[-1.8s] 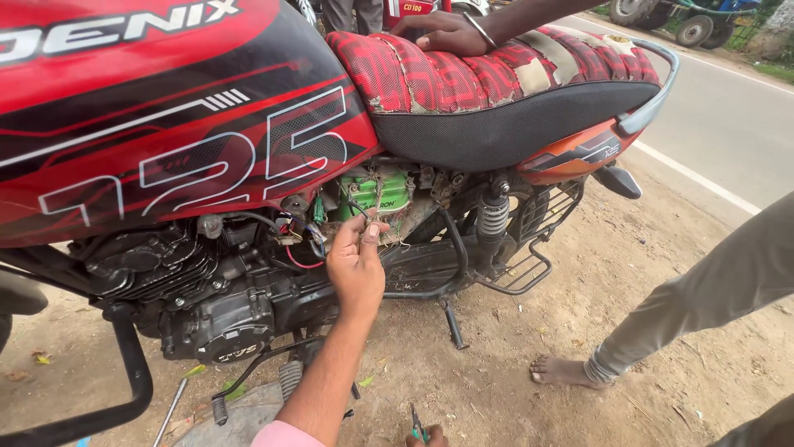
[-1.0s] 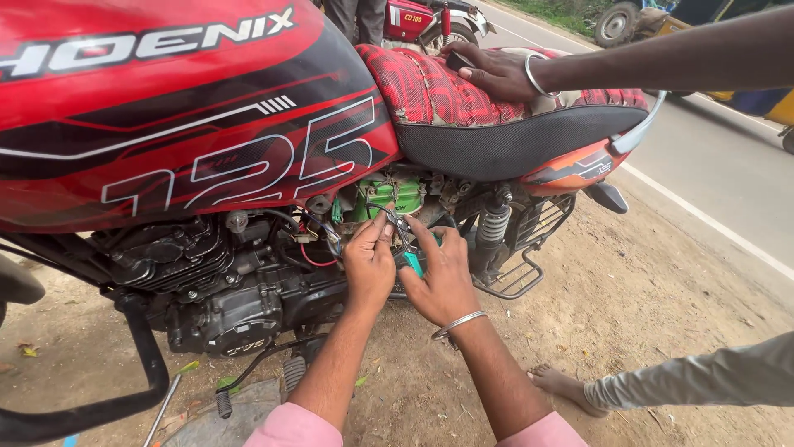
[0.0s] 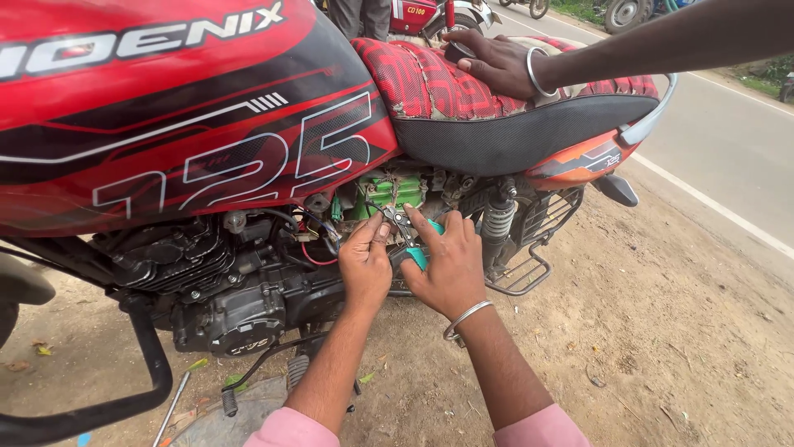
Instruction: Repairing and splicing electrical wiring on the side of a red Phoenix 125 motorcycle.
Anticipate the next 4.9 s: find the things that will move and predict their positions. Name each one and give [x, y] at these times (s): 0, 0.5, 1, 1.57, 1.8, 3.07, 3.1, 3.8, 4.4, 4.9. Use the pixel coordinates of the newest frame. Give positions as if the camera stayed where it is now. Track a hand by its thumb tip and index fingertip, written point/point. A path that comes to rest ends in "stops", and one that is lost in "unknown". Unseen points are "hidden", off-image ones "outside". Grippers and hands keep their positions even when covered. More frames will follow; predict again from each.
teal-handled wire stripper: [413, 242] [410, 242] [409, 242] [409, 233] [410, 232] [409, 232] stops
right hand: [409, 261]/[407, 206] [407, 262]/[406, 209] [407, 259]/[407, 214] [413, 255]/[405, 198] [415, 255]/[408, 199] [412, 252]/[402, 195] stops

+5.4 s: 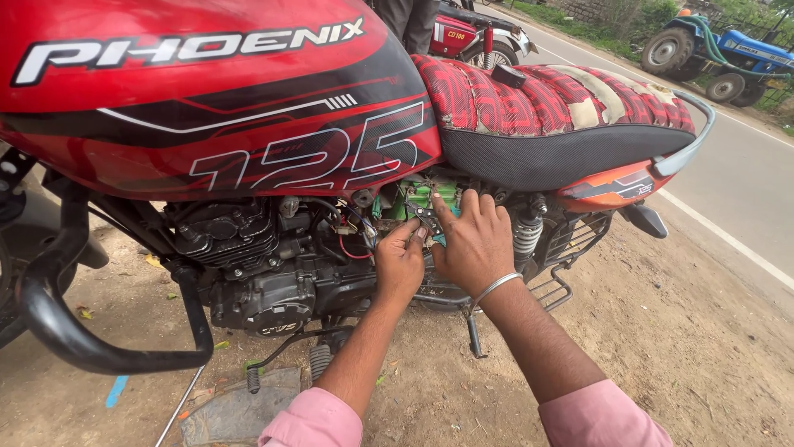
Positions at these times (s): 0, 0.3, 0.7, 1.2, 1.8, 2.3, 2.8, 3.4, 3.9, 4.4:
teal-handled wire stripper: [434, 228] [439, 229] [438, 227] [427, 224] [466, 267] [471, 257] [478, 257] [499, 254] [440, 241] [441, 221]
thin black wire: [409, 209] [412, 206] [410, 207] [414, 211] [411, 209] [425, 214] [435, 212] [410, 211] stops
red wire with connector: [351, 255] [351, 255] [351, 255] [351, 255] [351, 255] [413, 261] [421, 257] [346, 263] stops
left hand: [424, 230]/[429, 221] [423, 229]/[426, 216] [423, 228]/[426, 217] [424, 229]/[426, 221] [413, 217]/[416, 216] [405, 216]/[411, 215] [405, 221]/[411, 228] [406, 222]/[411, 221] [403, 225]/[418, 228] [409, 225]/[422, 226]
right hand: [444, 246]/[440, 195] [442, 245]/[442, 206] [442, 245]/[439, 194] [442, 240]/[436, 191] [452, 253]/[450, 237] [460, 245]/[445, 211] [471, 245]/[452, 211] [502, 241]/[478, 221] [451, 258]/[435, 213] [462, 234]/[425, 205]

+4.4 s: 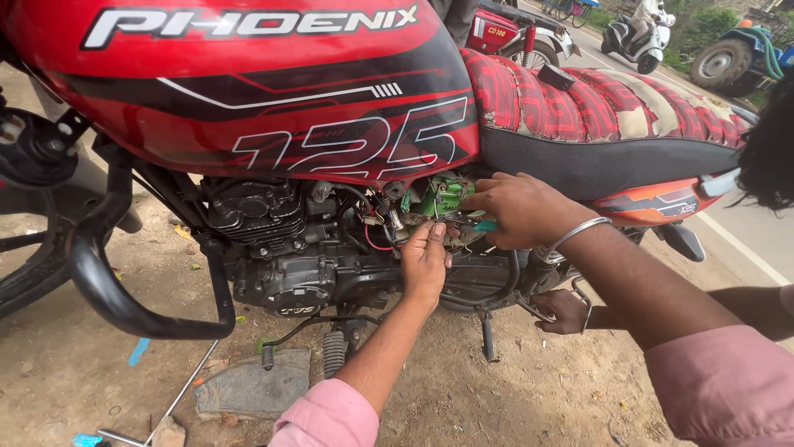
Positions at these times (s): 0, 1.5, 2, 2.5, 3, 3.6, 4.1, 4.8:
teal-handled wire stripper: [474, 223] [464, 241] [463, 240] [463, 239] [468, 245] [462, 240] [463, 243] [446, 257]
left hand: [439, 224]/[452, 227] [451, 234]/[440, 242] [451, 232]/[429, 246] [452, 230]/[430, 245] [452, 236]/[444, 236] [454, 229]/[431, 242] [441, 230]/[436, 225] [428, 221]/[436, 233]
right hand: [494, 240]/[459, 206] [480, 263]/[457, 253] [476, 267]/[447, 251] [475, 266]/[442, 243] [478, 265]/[458, 232] [471, 266]/[443, 244] [470, 269]/[448, 253] [440, 282]/[432, 253]

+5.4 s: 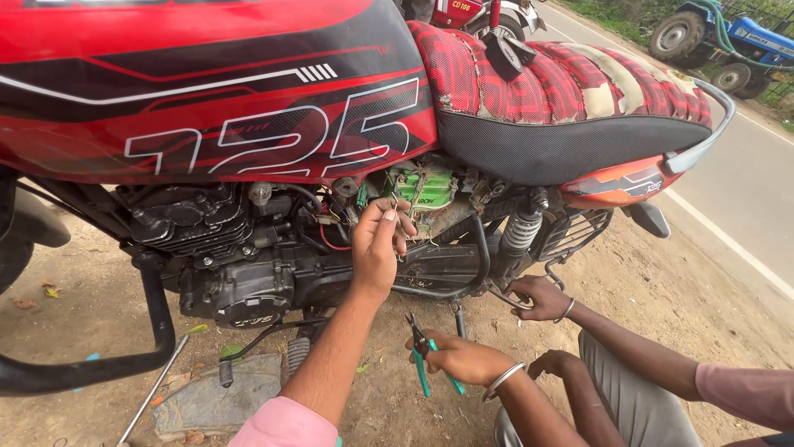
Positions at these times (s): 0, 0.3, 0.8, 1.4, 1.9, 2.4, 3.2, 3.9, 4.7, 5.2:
teal-handled wire stripper: [426, 351] [442, 285] [427, 236] [425, 237] [429, 239] [438, 267] [356, 436] stops
thin black wire: [395, 199] [397, 199] [396, 196] [397, 199] [398, 201] [396, 198] [389, 206] [389, 206] [393, 224] [393, 207]
red wire with connector: [333, 246] [333, 246] [333, 246] [333, 246] [333, 246] [333, 246] [394, 265] [357, 254] [370, 255] [382, 277]
left hand: [391, 211]/[405, 210] [397, 211]/[406, 207] [406, 213]/[415, 203] [408, 216]/[415, 203] [404, 216]/[411, 206] [399, 207]/[403, 207] [356, 259]/[345, 266] [357, 259]/[357, 246] [361, 249]/[357, 241] [377, 248]/[372, 235]
right hand: [432, 350]/[412, 332] [428, 311]/[424, 277] [420, 255]/[435, 209] [423, 250]/[432, 210] [429, 248]/[427, 214] [427, 260]/[425, 220] [384, 402]/[394, 379] [365, 263]/[364, 241] [384, 267]/[387, 257] [386, 237]/[387, 227]

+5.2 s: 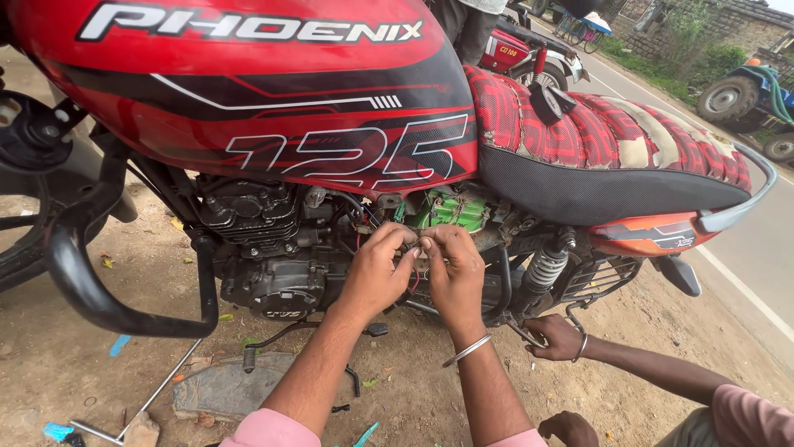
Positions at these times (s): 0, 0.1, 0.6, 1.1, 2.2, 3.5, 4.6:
red wire with connector: [413, 279] [412, 280] [412, 277] [407, 281] [407, 280] [408, 278] [401, 267]
left hand: [412, 252]/[410, 240] [414, 247]/[412, 237] [411, 238]/[409, 233] [417, 238]/[415, 232] [413, 235]/[417, 230] [413, 236]/[422, 226] [404, 231]/[417, 222]
right hand: [422, 243]/[424, 234] [425, 236]/[425, 230] [424, 241]/[430, 222] [422, 241]/[432, 224] [432, 234]/[425, 237] [419, 240]/[441, 220] [417, 234]/[426, 222]

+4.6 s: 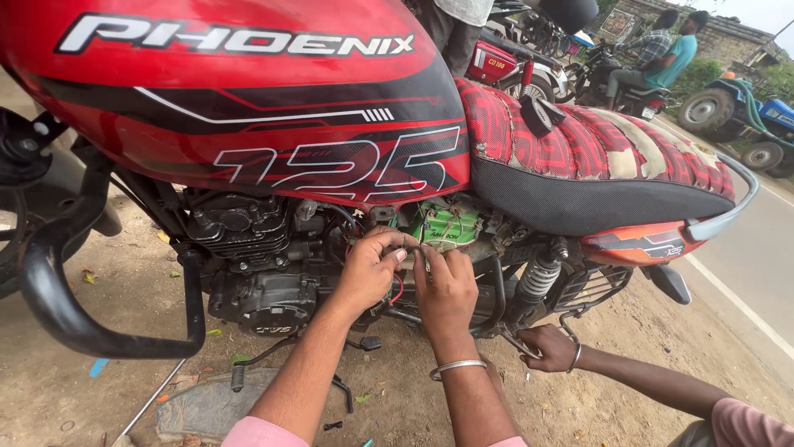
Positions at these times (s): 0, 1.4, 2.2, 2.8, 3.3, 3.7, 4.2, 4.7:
right hand: [415, 256]/[424, 243] [419, 253]/[411, 250] [417, 257]/[406, 257] [471, 242]/[466, 240] [495, 193]/[506, 188] [443, 252]/[437, 248] [440, 253]/[436, 252] [434, 254]/[428, 248]

